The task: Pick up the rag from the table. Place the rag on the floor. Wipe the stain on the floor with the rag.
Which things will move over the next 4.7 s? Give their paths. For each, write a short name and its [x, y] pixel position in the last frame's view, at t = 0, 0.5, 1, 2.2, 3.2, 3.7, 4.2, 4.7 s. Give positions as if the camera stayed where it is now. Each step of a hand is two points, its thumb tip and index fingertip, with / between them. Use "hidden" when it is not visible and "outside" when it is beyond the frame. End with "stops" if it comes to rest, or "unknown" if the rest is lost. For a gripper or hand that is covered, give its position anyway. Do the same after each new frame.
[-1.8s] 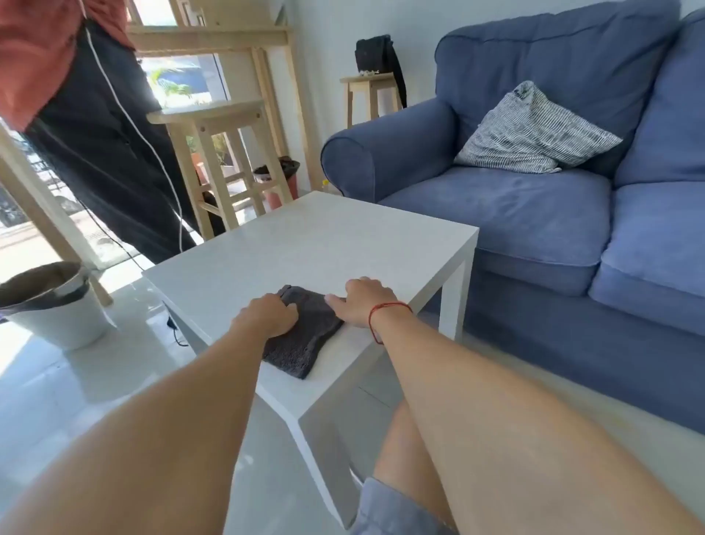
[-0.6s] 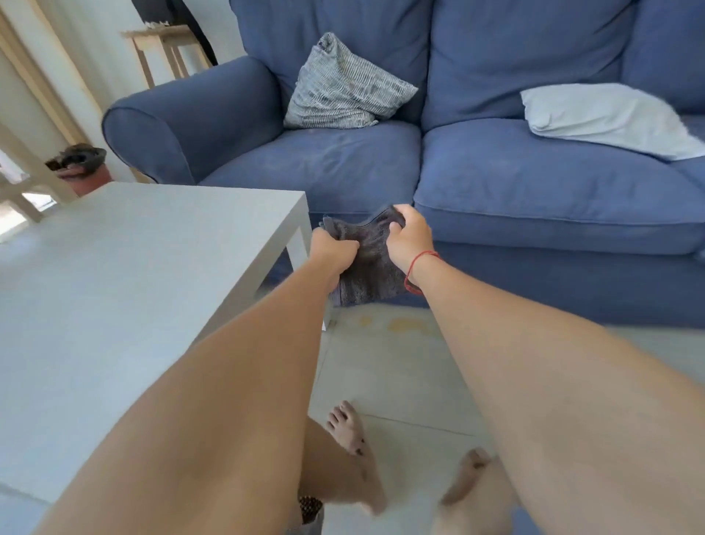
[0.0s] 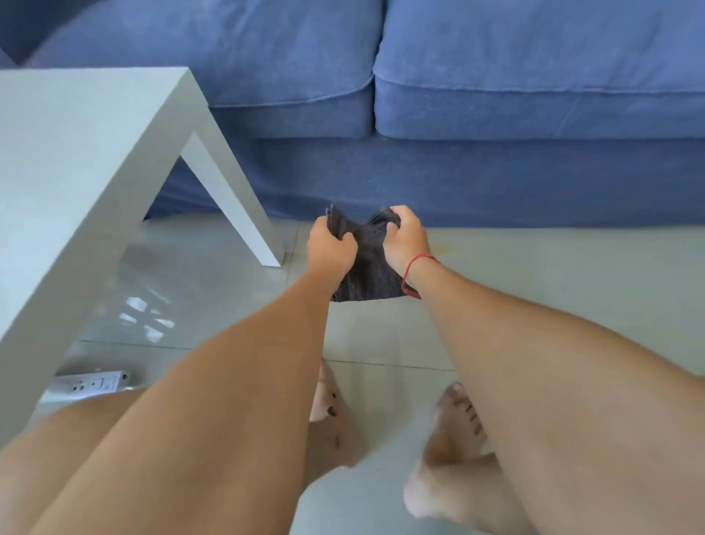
dark gray rag: [368, 257] [382, 305] [381, 307] [389, 305] [387, 289] [349, 281] [379, 264] [357, 280]
left hand: [346, 235]/[343, 228] [355, 280]/[329, 269] [339, 282]/[324, 269] [319, 282]/[299, 270] [302, 278]/[281, 270] [301, 282]/[280, 273] [302, 282]/[282, 274] [288, 281]/[268, 270]
right hand: [393, 224]/[386, 213] [406, 270]/[417, 251] [374, 302]/[378, 284] [376, 305]/[375, 287] [373, 284]/[373, 270] [328, 279]/[329, 266] [361, 257]/[367, 243] [342, 284]/[339, 274]

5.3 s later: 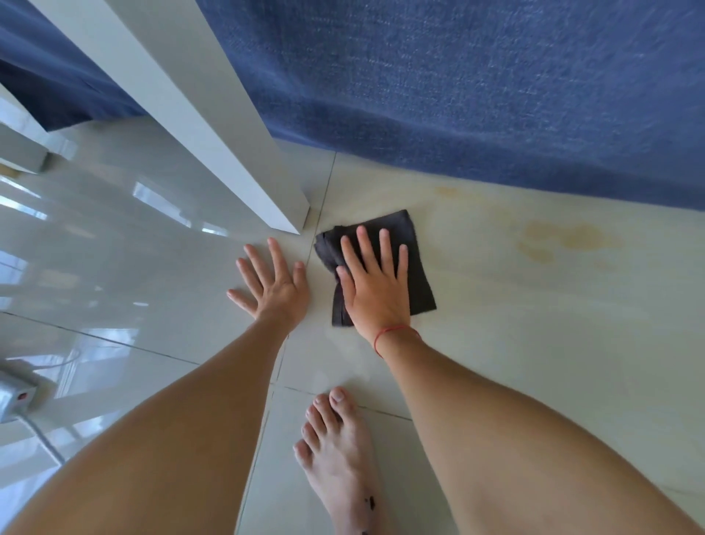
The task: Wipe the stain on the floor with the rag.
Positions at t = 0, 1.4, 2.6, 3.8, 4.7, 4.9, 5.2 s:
dark gray rag: [377, 268] [466, 238] [461, 245] [609, 290] [633, 294] [624, 270] [514, 234]
left hand: [296, 262]/[270, 237] [301, 266]/[266, 252] [383, 246]/[363, 215] [451, 251]/[440, 215] [453, 251]/[440, 216] [452, 247]/[436, 213] [381, 235]/[359, 207]
right hand: [342, 273]/[346, 248] [436, 227]/[444, 198] [429, 243]/[427, 216] [579, 281]/[576, 253] [609, 276]/[621, 250] [598, 245]/[624, 224] [483, 219]/[497, 194]

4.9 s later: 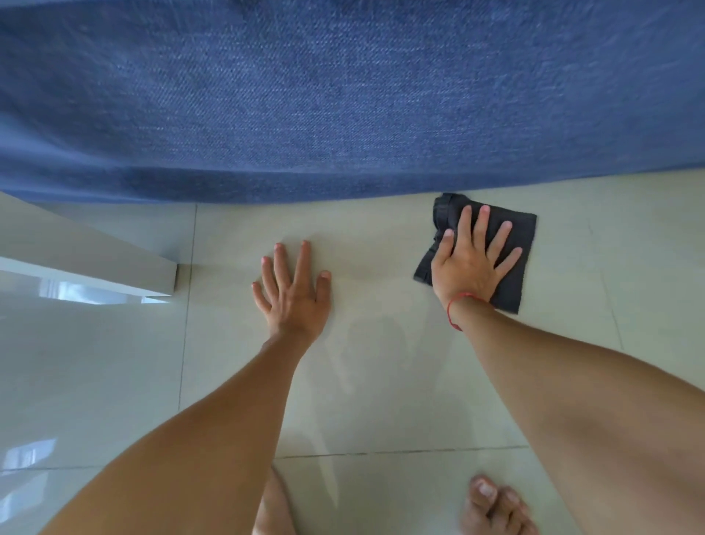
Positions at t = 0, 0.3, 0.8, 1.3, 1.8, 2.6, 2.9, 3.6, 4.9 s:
dark gray rag: [478, 252] [379, 242] [392, 287] [317, 261] [352, 289] [279, 311] [353, 260] [370, 284] [344, 263]
left hand: [322, 271]/[303, 241] [255, 275]/[229, 253] [217, 317]/[193, 294] [205, 318]/[183, 294] [165, 328]/[142, 302] [162, 333]/[140, 308] [169, 331]/[143, 306] [237, 302]/[216, 273] [327, 253]/[301, 253]
right hand: [450, 235]/[468, 210] [347, 236]/[355, 209] [366, 293]/[361, 265] [282, 262]/[292, 231] [328, 298]/[319, 272] [257, 327]/[251, 303] [322, 255]/[334, 225] [347, 288]/[344, 261] [355, 244]/[372, 260]

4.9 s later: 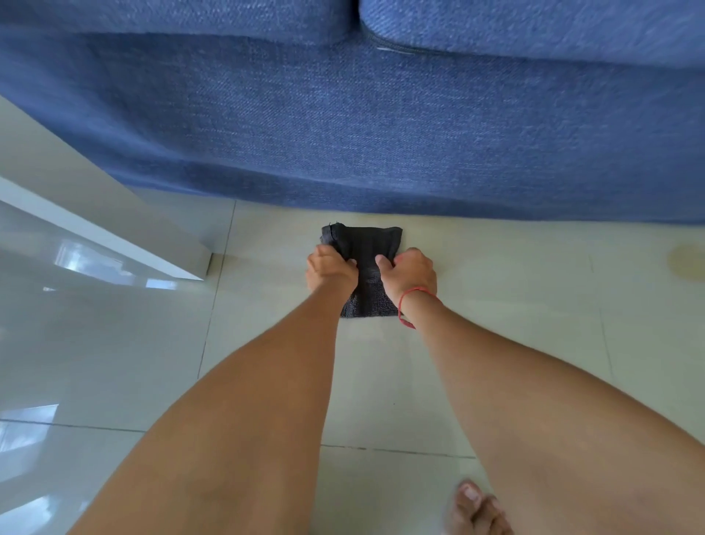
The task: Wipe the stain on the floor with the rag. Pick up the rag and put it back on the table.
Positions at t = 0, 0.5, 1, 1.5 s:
dark gray rag: [367, 270] [364, 280] [407, 241] hidden
left hand: [353, 259]/[328, 256] [355, 267]/[323, 261] [386, 226]/[362, 232] unknown
right hand: [379, 254]/[392, 271] [379, 269]/[395, 275] [437, 203]/[451, 192] unknown

